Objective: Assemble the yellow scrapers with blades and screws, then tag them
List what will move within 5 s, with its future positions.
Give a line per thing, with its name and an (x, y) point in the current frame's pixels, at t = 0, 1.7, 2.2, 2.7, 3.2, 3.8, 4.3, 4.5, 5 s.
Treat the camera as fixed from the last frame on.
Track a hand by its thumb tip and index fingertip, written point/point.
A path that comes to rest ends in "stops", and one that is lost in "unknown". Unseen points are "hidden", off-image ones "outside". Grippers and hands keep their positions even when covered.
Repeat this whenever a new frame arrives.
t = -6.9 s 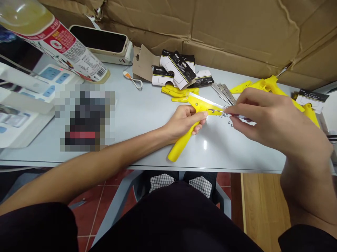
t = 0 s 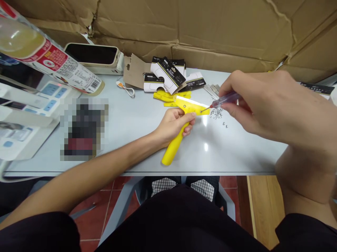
yellow scraper with blade: (183, 130) (183, 130) (183, 130) (182, 130) (189, 123) (188, 126) (186, 123) stops
small clear-handled screwdriver: (221, 102) (222, 108) (220, 111) (241, 121) (252, 126) (254, 124) hidden hidden hidden
left hand: (200, 117)/(193, 123) (204, 117)/(193, 123) (202, 118)/(193, 123) (197, 113)/(193, 121) (197, 112)/(194, 101) (203, 120)/(197, 108) (200, 115)/(194, 105) stops
right hand: (229, 104)/(222, 102) (224, 112)/(228, 106) (224, 110)/(228, 118) unknown

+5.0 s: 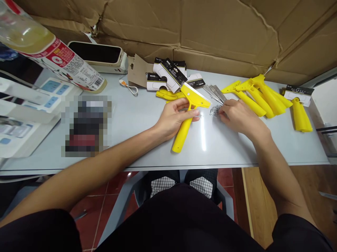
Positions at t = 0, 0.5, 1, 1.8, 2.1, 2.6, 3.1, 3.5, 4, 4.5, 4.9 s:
yellow scraper with blade: (187, 119) (187, 121) (188, 120) (189, 112) (190, 113) (194, 104) (191, 122) (190, 117) (193, 125) (193, 130) (193, 129)
small metal screw: (223, 120) (223, 120) (223, 120) (223, 120) (223, 120) (223, 120) (223, 120) (220, 120) (217, 111) (209, 113) (210, 111)
left hand: (202, 113)/(197, 103) (205, 115)/(200, 105) (203, 113)/(200, 104) (195, 116)/(202, 107) (193, 116)/(202, 109) (192, 116)/(201, 109) (206, 114)/(201, 104) (199, 107)/(195, 96) (205, 115)/(197, 107) (208, 120)/(199, 114) (208, 121)/(199, 114)
right hand: (223, 114)/(221, 118) (206, 106)/(203, 109) (206, 100)/(207, 100) (202, 109)/(205, 102) (200, 110)/(204, 104) (202, 108)/(206, 103) (227, 116)/(225, 114) (226, 121)/(223, 125) (215, 111)/(220, 110) (209, 112)/(211, 112) (208, 109)/(216, 110)

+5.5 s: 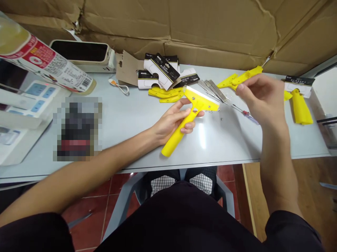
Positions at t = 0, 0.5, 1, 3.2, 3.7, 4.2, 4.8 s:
small clear-handled screwdriver: (247, 115) (246, 114) (231, 107) hidden (203, 80) (201, 78) (208, 74)
small metal screw: (209, 107) (209, 107) (210, 110) (202, 106) (203, 108) (202, 106) (204, 106)
right hand: (233, 88)/(237, 93) (245, 116)/(242, 113) (231, 110)/(226, 110) unknown

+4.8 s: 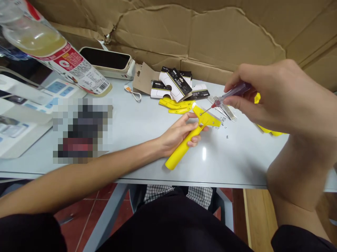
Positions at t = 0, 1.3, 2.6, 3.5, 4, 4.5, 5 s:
small clear-handled screwdriver: (225, 97) (226, 101) (225, 99) (224, 104) (227, 104) (227, 104) (220, 103)
right hand: (232, 99)/(229, 98) (219, 96)/(231, 105) (223, 94)/(232, 106) (221, 109)/(219, 95) (219, 99)/(227, 107) (221, 104)/(233, 111) (225, 101)/(219, 101)

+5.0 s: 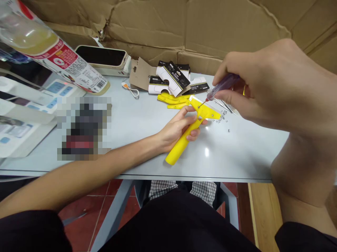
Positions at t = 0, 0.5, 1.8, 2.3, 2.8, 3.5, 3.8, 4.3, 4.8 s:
yellow scraper with blade: (192, 129) (193, 129) (192, 129) (193, 130) (194, 129) (191, 121) (185, 116) (187, 114) (212, 111)
small clear-handled screwdriver: (217, 90) (217, 94) (217, 94) (227, 102) (233, 119) (259, 134) (265, 143) stops
small metal screw: (213, 115) (213, 115) (213, 116) (214, 117) (211, 111) (207, 102) (199, 91) (196, 89) hidden
left hand: (201, 116)/(193, 111) (202, 116)/(194, 111) (201, 116)/(192, 111) (204, 119)/(194, 113) (207, 119)/(197, 111) (196, 108)/(194, 107) (186, 96)/(190, 101) (193, 97)/(194, 106) (182, 97)/(181, 79)
right hand: (223, 91)/(218, 91) (219, 96)/(213, 91) (220, 100)/(223, 99) (226, 103)/(224, 106) (224, 119)/(216, 117) (256, 135)/(254, 131) (218, 133)/(221, 139) (181, 132)/(185, 127) (202, 120)/(210, 112)

